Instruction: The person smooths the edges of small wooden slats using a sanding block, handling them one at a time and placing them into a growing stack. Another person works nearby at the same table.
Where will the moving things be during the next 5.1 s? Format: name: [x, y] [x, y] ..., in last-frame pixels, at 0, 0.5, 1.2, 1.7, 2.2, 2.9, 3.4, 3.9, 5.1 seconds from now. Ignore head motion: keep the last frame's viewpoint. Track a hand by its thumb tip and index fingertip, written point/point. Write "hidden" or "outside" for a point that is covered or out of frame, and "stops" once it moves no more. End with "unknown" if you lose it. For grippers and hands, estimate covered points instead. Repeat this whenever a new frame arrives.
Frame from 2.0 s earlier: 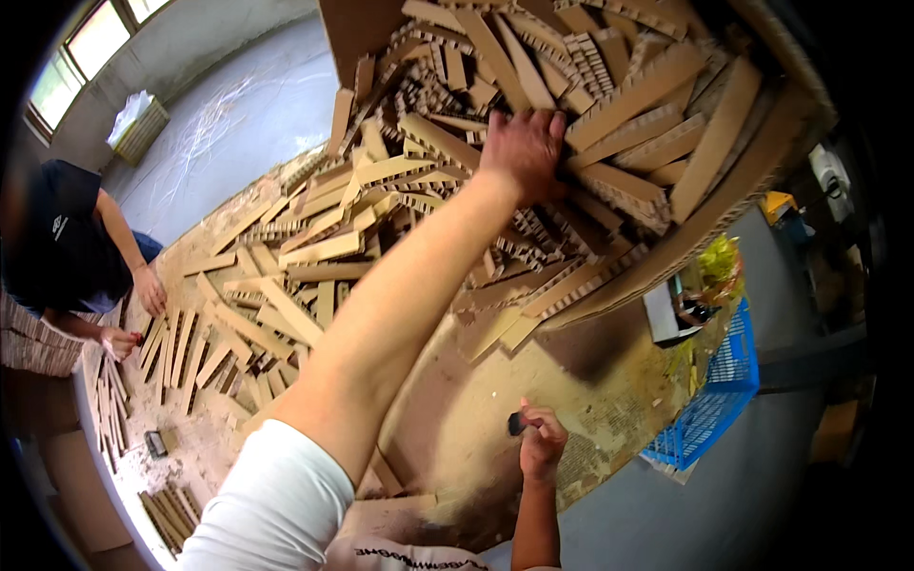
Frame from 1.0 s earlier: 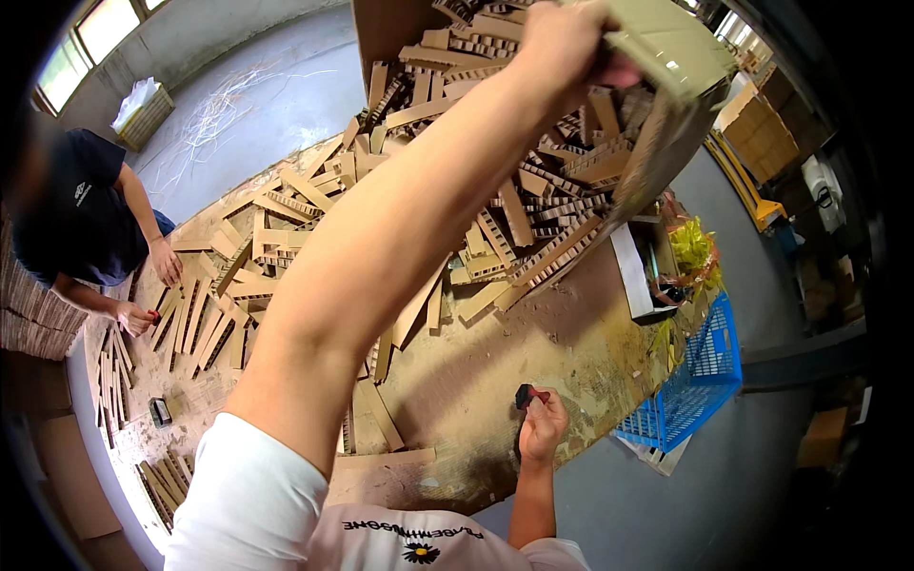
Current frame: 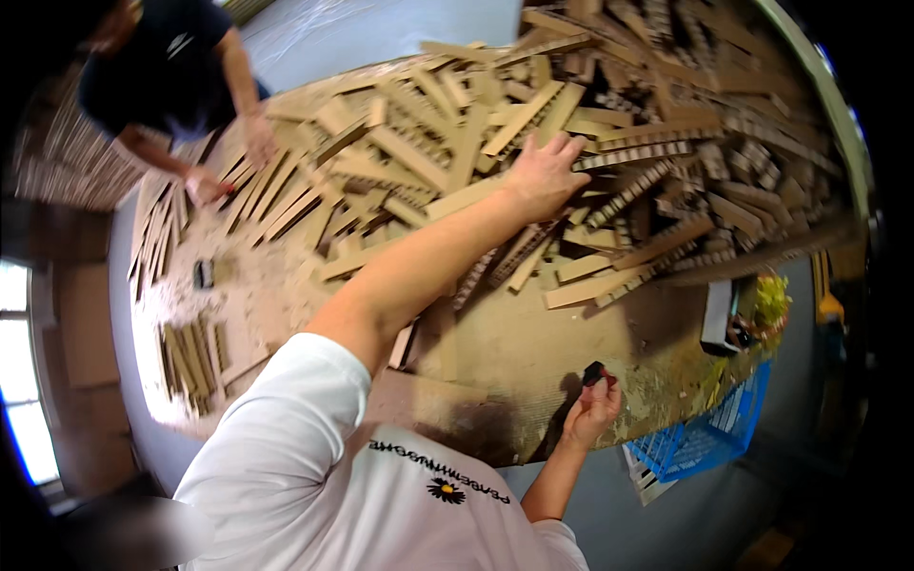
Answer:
small red and black block tool: [594, 374] [552, 380] [369, 409] [369, 403] [367, 394] [355, 389] [302, 376] [303, 377] [316, 386]
brown slat: hidden [440, 379] [440, 379] [210, 345] [194, 350] stops
brown slat: hidden hidden [287, 364] [297, 393] [302, 377] [297, 392] stops
brown slat: hidden hidden [309, 361] [309, 361] [309, 361] [280, 386] stops
left hand: [567, 208]/[584, 177] [425, 274]/[434, 275] [290, 398]/[277, 378] [247, 356]/[238, 342] [321, 395]/[311, 380] [302, 399]/[295, 370] [320, 399]/[294, 372] stops
right hand: [601, 383]/[604, 374] [562, 391]/[563, 379] [370, 412]/[374, 402] [366, 403]/[370, 394] [364, 393]/[369, 383] [350, 391]/[355, 380] [304, 379]/[301, 376] [307, 379]/[301, 377] [320, 388]/[316, 385]

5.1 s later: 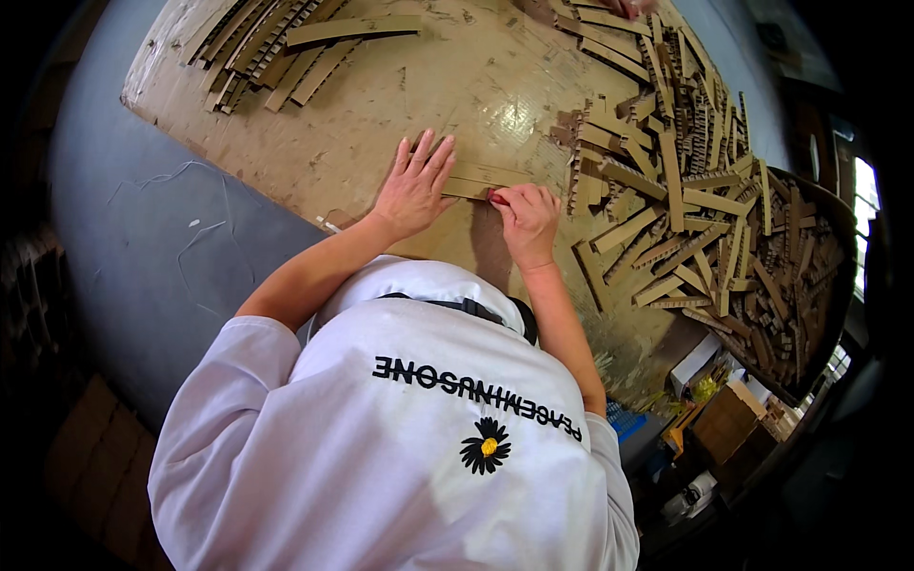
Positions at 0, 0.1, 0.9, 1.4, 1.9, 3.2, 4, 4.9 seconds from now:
small red and black block tool: [496, 197] [496, 197] [496, 198] [569, 246] [562, 260] [484, 165] [482, 164] [479, 195]
brown slat: [464, 188] [465, 188] [463, 190] [353, 39] stops
pair of brown slats: hidden hidden hidden hidden [522, 107] [458, 171] stops
left hand: [451, 202]/[450, 156] [451, 202]/[451, 157] [428, 200]/[448, 158] [496, 108]/[510, 54] [470, 140]/[482, 100] [436, 195]/[442, 156] [428, 194]/[437, 176] [429, 195]/[439, 175]
right hand: [496, 202]/[499, 197] [496, 201]/[500, 196] [497, 202]/[500, 198] [567, 245]/[573, 241] [562, 259]/[565, 255] [484, 169]/[487, 162] [485, 168]/[487, 161] [479, 199]/[484, 195]

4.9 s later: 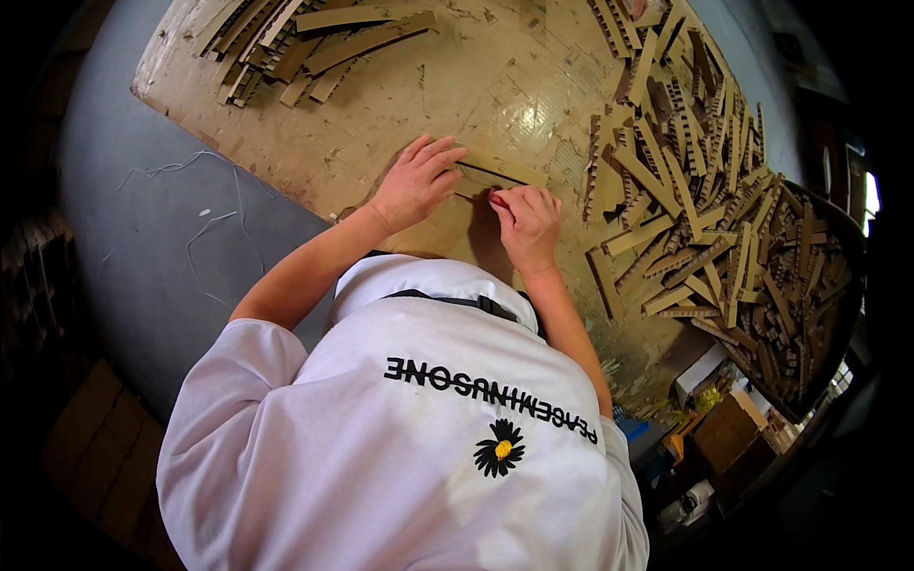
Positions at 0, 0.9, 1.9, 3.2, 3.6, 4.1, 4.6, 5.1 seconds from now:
small red and black block tool: [496, 198] [494, 200] [579, 243] [642, 176] [585, 248] [573, 251] [536, 241] [524, 223]
pair of brown slats: [478, 174] [475, 171] [378, 33] stops
brown slat: hidden hidden hidden [544, 82] [503, 240] [482, 237] [503, 209] [501, 206]
left hand: [445, 195]/[455, 176] [442, 194]/[460, 153] [554, 140]/[586, 124] [478, 96]/[483, 79] [454, 220]/[475, 203] [447, 213]/[477, 190] [479, 204]/[501, 186] [480, 208]/[499, 189]
right hand: [495, 202]/[501, 199] [495, 203]/[499, 197] [575, 245]/[582, 242] [649, 186]/[648, 177] [591, 250]/[591, 242] [574, 251]/[577, 244] [533, 243]/[539, 238] [520, 226]/[527, 225]

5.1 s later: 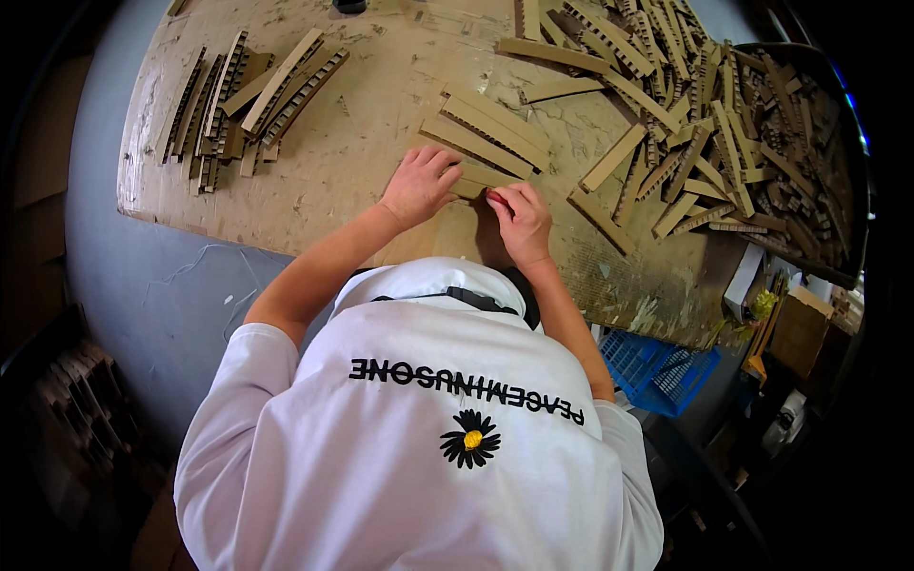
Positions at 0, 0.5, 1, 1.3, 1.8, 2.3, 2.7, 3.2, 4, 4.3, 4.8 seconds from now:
small red and black block tool: [493, 196] [491, 198] [509, 179] [499, 183] [494, 181] [500, 172] [506, 160] [504, 162] [514, 140] stops
left hand: [450, 199]/[457, 174] [450, 200]/[458, 175] [450, 200]/[459, 174] [452, 200]/[459, 174] [451, 202]/[462, 160] [452, 202]/[458, 144] [454, 201]/[459, 145] [455, 185]/[472, 124] [453, 191]/[473, 130] stops
right hand: [491, 199]/[497, 196] [490, 202]/[496, 198] [501, 186]/[507, 180] [496, 186]/[501, 181] [493, 185]/[499, 180] [500, 178]/[506, 171] [504, 164]/[509, 159] [501, 166]/[506, 160] [509, 142]/[514, 137] stops

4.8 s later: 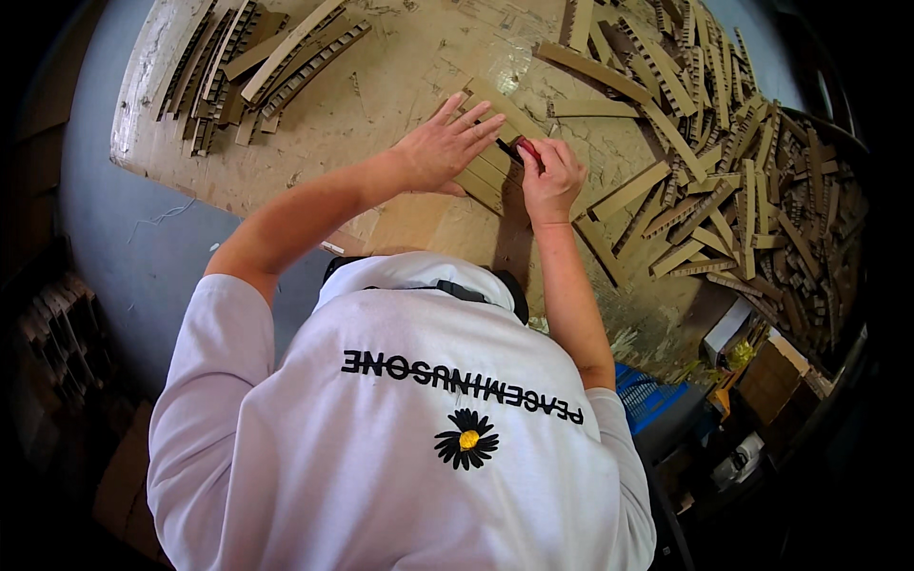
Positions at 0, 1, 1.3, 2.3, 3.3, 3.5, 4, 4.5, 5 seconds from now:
small red and black block tool: [527, 148] [541, 135] [538, 138] [586, 242] [587, 229] [583, 210] [578, 243] [534, 144] [496, 126]
brown slat: hidden hidden hidden [585, 70] [498, 156] [533, 137] [570, 133] [458, 141] [463, 142]
brown slat: hidden hidden hidden [588, 109] [583, 137] [596, 116] [591, 117] [472, 121] [466, 118]
left hand: [456, 195]/[494, 132] [458, 193]/[494, 130] [454, 187]/[519, 126] [417, 67]/[412, 20] [487, 144]/[521, 126] [521, 131]/[551, 104] [540, 142]/[560, 103] [432, 153]/[456, 127] [444, 158]/[443, 117]
right hand: [522, 150]/[528, 146] [535, 139]/[543, 135] [533, 140]/[539, 136] [587, 245]/[588, 243] [585, 229]/[587, 227] [582, 213]/[584, 211] [578, 242]/[581, 238] [531, 145]/[537, 141] [492, 130]/[496, 123]

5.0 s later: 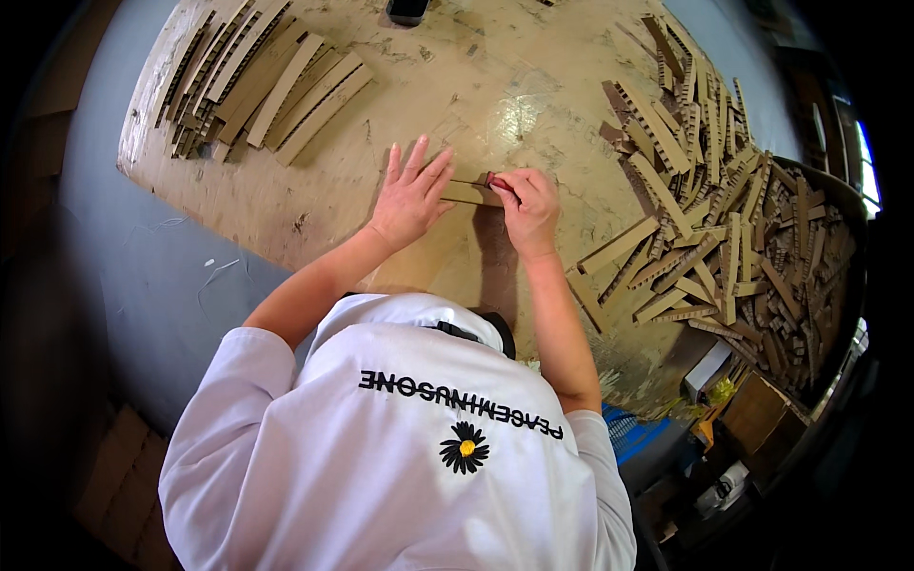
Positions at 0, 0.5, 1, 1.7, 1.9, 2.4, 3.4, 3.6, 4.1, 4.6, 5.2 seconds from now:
small red and black block tool: [498, 183] [494, 179] [495, 178] [480, 199] [481, 198] [483, 200] [542, 313] [552, 340] [579, 344] [535, 312] hidden
brown slat: [618, 244] [618, 244] [618, 244] [618, 244] [618, 244] [618, 244] [618, 244] [624, 233] [646, 220] [530, 184] [527, 190]
left hand: [446, 208]/[449, 168] [446, 187]/[450, 163] [446, 179]/[454, 164] [447, 177]/[454, 163] [447, 179]/[453, 164] [442, 213]/[456, 163] [504, 171]/[510, 142] [584, 240]/[581, 213] [604, 180]/[626, 177] [475, 165]/[505, 138] [482, 167]/[511, 143]
right hand: [494, 186]/[499, 179] [496, 182]/[497, 177] [497, 183]/[498, 177] [482, 203]/[483, 196] [482, 202]/[483, 194] [484, 204]/[486, 196] [538, 312]/[545, 309] [551, 340]/[556, 338] [578, 347]/[582, 346] [528, 314]/[536, 309] outside

